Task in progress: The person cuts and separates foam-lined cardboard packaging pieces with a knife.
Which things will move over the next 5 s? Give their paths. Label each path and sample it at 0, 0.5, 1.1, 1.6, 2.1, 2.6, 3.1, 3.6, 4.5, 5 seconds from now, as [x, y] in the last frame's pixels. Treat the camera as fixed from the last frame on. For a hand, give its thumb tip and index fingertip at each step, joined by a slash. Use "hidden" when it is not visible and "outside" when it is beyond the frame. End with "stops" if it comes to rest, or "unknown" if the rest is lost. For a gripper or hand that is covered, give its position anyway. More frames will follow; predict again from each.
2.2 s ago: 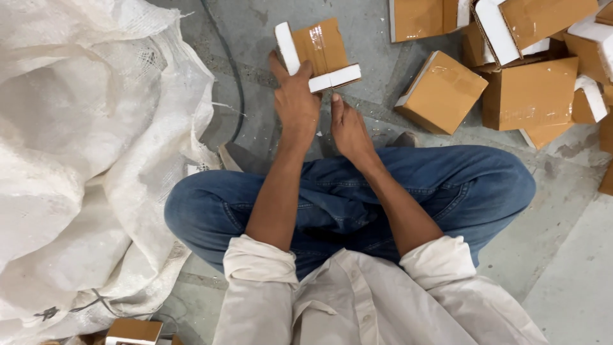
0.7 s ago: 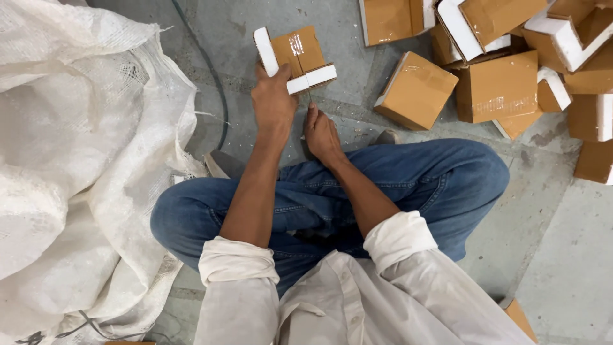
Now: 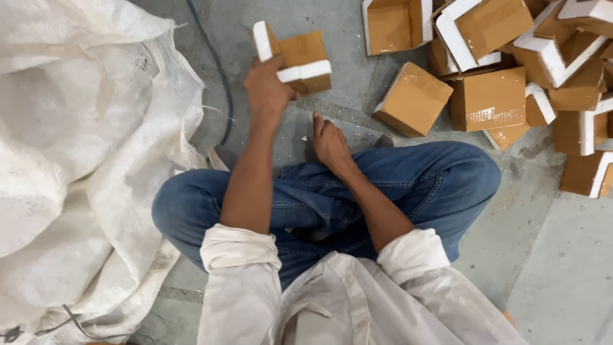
knife with a worn handle: [313, 104] [316, 71] [317, 57] [333, 72] [337, 91] [323, 76] [326, 78] [319, 91] hidden hidden
foam-lined cardboard corner piece: [295, 59] [279, 29] [278, 17] [281, 27] [283, 20] outside outside outside outside [350, 2]
left hand: [293, 92]/[283, 65] [278, 71]/[268, 40] [276, 60]/[265, 31] [277, 64]/[270, 37] [276, 63]/[261, 36] [260, 44]/[245, 17] [239, 27]/outside [174, 0]/outside [324, 60]/[335, 27] [332, 64]/[338, 39]
right hand: [318, 113]/[318, 132] [317, 78]/[333, 90] [317, 62]/[338, 72] [340, 82]/[360, 91] [336, 104]/[359, 111] [328, 99]/[352, 106] [327, 97]/[348, 100] [331, 110]/[347, 114] [377, 52]/[379, 35] [380, 59]/[381, 52]

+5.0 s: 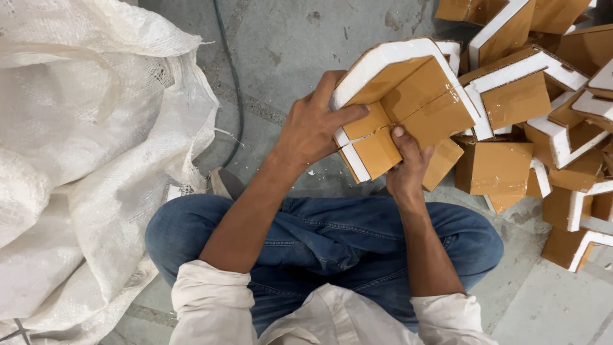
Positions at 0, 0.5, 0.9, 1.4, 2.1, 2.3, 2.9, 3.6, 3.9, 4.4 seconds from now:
knife with a worn handle: hidden [348, 147] [348, 147] [348, 147] [348, 147] [348, 147] [348, 147] [348, 147] [310, 120] [316, 128]
foam-lined cardboard corner piece: [402, 105] [369, 77] [366, 79] [337, 55] [377, 82] [392, 94] [410, 155] [592, 5] outside outside
L-shaped foam-lined cardboard strip: hidden [432, 146] [421, 152] [350, 179] outside outside hidden hidden hidden hidden
left hand: [353, 126]/[366, 108] [345, 131]/[351, 100] [357, 130]/[352, 99] [326, 99]/[330, 75] [339, 120]/[357, 97] [355, 131]/[369, 106] [390, 167]/[398, 131] [395, 147]/[393, 102] [379, 136]/[377, 103] [148, 333]/[141, 330]
right hand: [400, 129]/[400, 121] [413, 144]/[401, 143] [412, 146]/[400, 143] [355, 179]/[371, 159] unknown

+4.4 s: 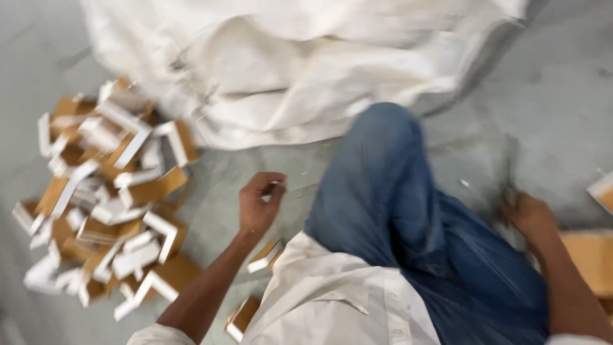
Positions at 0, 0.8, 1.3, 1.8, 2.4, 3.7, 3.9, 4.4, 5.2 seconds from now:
knife with a worn handle: [511, 182] [541, 193] [548, 185] [557, 192] outside outside outside outside outside
narrow L-shaped foam-lined cardboard strip: [265, 256] [280, 274] [308, 159] stops
foam-lined cardboard corner piece: [169, 282] [169, 282] [169, 282] [152, 271] [602, 115] outside outside outside outside
left hand: [284, 186]/[284, 179] [287, 268]/[286, 246] [205, 228]/[168, 242] [175, 266]/[158, 275] [480, 125]/[523, 117] [563, 156]/[604, 137] [550, 155]/[586, 136] [548, 156]/outside [547, 160]/outside
right hand: [501, 208]/[514, 219] [541, 219]/[545, 219] [550, 207]/[569, 209] [579, 211]/[580, 209] outside outside/[603, 199] outside/[595, 196] [595, 194]/[597, 194] [580, 196]/[590, 199]

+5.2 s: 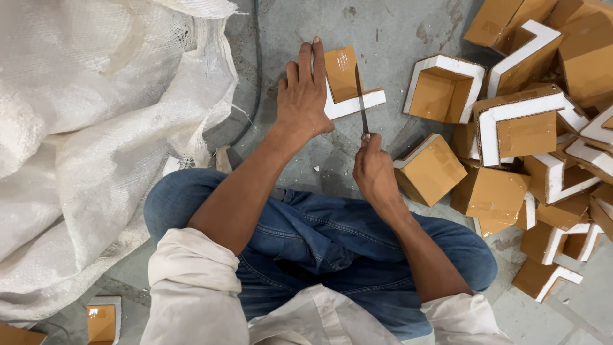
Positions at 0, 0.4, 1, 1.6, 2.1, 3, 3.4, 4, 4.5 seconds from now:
knife with a worn handle: [363, 114] [362, 112] [363, 117] [365, 116] [363, 113] [362, 125] [358, 116] [348, 91] [346, 94]
left hand: [326, 129]/[314, 41] [335, 129]/[324, 45] [335, 128]/[318, 43] [331, 128]/[316, 44] [332, 118]/[336, 95] [325, 116]/[333, 109] [326, 120]/[333, 109] [327, 121]/[334, 106] [326, 115]/[331, 103]
right hand: [361, 146]/[368, 143] [359, 140]/[367, 144] [371, 133]/[361, 157] [376, 131]/[363, 160] [374, 129]/[367, 162] [369, 142]/[363, 172] [364, 132]/[360, 160] [357, 113]/[348, 137] [359, 116]/[346, 137]

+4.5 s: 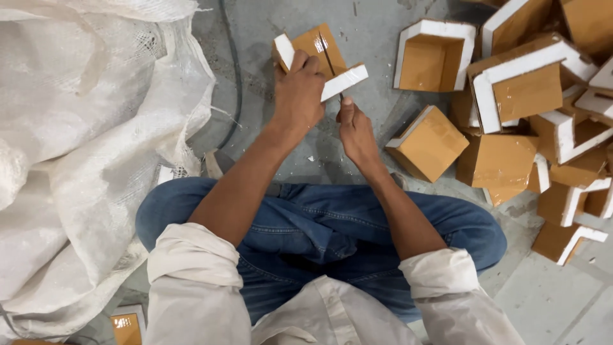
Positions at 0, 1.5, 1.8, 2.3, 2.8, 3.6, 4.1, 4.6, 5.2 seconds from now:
knife with a worn handle: [334, 75] [342, 119] [342, 115] [359, 119] [365, 112] [364, 114] [359, 108] [354, 82] [374, 97]
foam-lined cardboard corner piece: [318, 61] [319, 61] [321, 64] [339, 69] [340, 67] [341, 70] [341, 71] [342, 76] [328, 64]
left hand: [316, 100]/[319, 87] [316, 99]/[317, 81] [312, 98]/[318, 86] [332, 98]/[341, 87] [341, 106]/[343, 95] [339, 103]/[341, 88] [338, 107]/[343, 86] [345, 111]/[344, 95] [349, 97]/[346, 84]
right hand: [350, 97]/[340, 120] [349, 135]/[343, 155] [349, 133]/[343, 152] [359, 142]/[362, 152] [369, 136]/[368, 145] [363, 131]/[363, 160] [357, 113]/[356, 141] [356, 114]/[354, 139] [378, 116]/[377, 133]

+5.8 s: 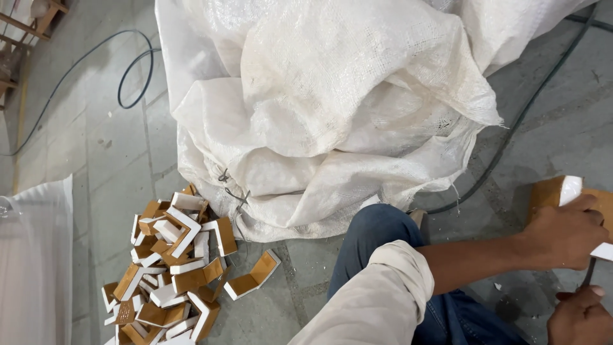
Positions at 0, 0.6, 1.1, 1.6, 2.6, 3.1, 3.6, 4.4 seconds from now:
knife with a worn handle: [588, 274] [593, 275] hidden hidden [556, 256] outside outside [597, 273]
foam-lined cardboard corner piece: [575, 211] [577, 217] [569, 215] [586, 227] [588, 225] [590, 223] [592, 279] [564, 265]
left hand: [581, 250]/[608, 243] [580, 255]/[595, 241] [581, 261]/[586, 240] [573, 262]/[586, 237] [573, 251]/[580, 234] [563, 251]/[574, 240] [559, 312]/[556, 307] [560, 256]/[578, 235]
right hand: [585, 298]/[559, 303] [590, 296]/[564, 315] [572, 276]/[556, 288] [546, 279]/[559, 273] [558, 264]/[533, 277] outside outside/[579, 333] [600, 296]/[559, 314]

